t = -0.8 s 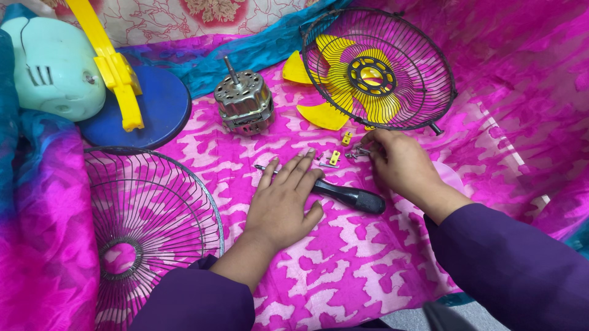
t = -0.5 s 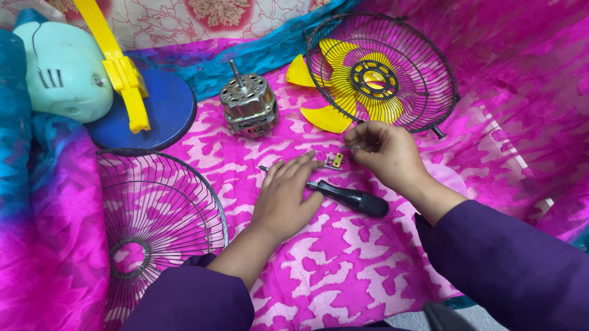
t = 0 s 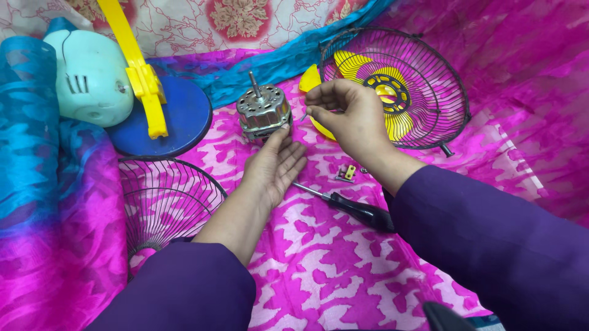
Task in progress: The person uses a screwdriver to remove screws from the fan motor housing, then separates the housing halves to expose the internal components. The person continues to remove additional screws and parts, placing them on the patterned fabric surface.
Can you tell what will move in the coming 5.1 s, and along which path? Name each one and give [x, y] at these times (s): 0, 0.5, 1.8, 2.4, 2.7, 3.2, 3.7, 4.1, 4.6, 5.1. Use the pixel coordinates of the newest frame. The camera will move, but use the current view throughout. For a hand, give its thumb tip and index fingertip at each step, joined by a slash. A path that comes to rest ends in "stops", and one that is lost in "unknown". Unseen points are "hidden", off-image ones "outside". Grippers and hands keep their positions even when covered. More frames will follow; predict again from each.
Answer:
metal fan motor: [264, 114] [262, 114] [258, 121] [291, 125] stops
black-handled screwdriver: [345, 204] [345, 204] [345, 204] [363, 193] [403, 179] [414, 172] [413, 170] [417, 172] [422, 173] [426, 173]
long silver screw: [303, 117] hidden hidden hidden [282, 194] stops
small yellow plastic clip: [350, 172] [350, 172] [350, 172] [350, 172] [350, 172] [347, 169] [305, 163] [298, 169] stops
bunch of small screws: [379, 171] [379, 171] [379, 171] [379, 171] [379, 171] [379, 171] [379, 171] [368, 167] [313, 171] [316, 173]
left hand: [284, 129]/[292, 138] [279, 128]/[293, 137] [285, 142]/[292, 147] [334, 180]/[307, 148] [341, 196]/[314, 160] [398, 210]/[372, 169] [360, 195]/[342, 160] [393, 215]/[387, 174] [327, 183]/[285, 157] [408, 224]/[392, 179]
right hand: [311, 110]/[311, 99] [282, 113]/[281, 100] [293, 147]/[287, 125] [375, 203]/[368, 180] [424, 193]/[409, 174] [431, 185]/[415, 168] [426, 183]/[411, 162] stops

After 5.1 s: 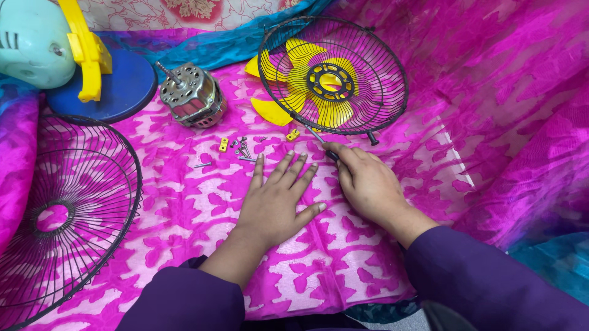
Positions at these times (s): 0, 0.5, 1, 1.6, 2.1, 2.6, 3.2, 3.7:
metal fan motor: [193, 97] [193, 97] [193, 97] [184, 95] [182, 97] [152, 92] [169, 103] [168, 99]
black-handled screwdriver: [333, 156] [328, 157] [298, 159] [257, 143] stops
black wire fan guard with slotted hub: [332, 76] [332, 76] [332, 76] [332, 76] [332, 76] [323, 70] [319, 81] [319, 81]
yellow fan blade: [303, 85] [303, 85] [303, 85] [303, 85] [303, 85] [295, 78] [288, 84] [288, 84]
left hand: [322, 207]/[313, 163] [287, 186]/[276, 154] [236, 136]/[204, 119] [213, 106]/[162, 81] [204, 103]/[161, 89] [164, 83]/[151, 88] [201, 124]/[156, 81] [199, 125]/[151, 77]
right hand: [341, 166]/[331, 144] [327, 185]/[313, 156] [297, 195]/[290, 165] [286, 147]/[299, 116] [279, 159]/[295, 124] [291, 126]/[290, 90] [250, 143]/[255, 130] [234, 119]/[221, 104]

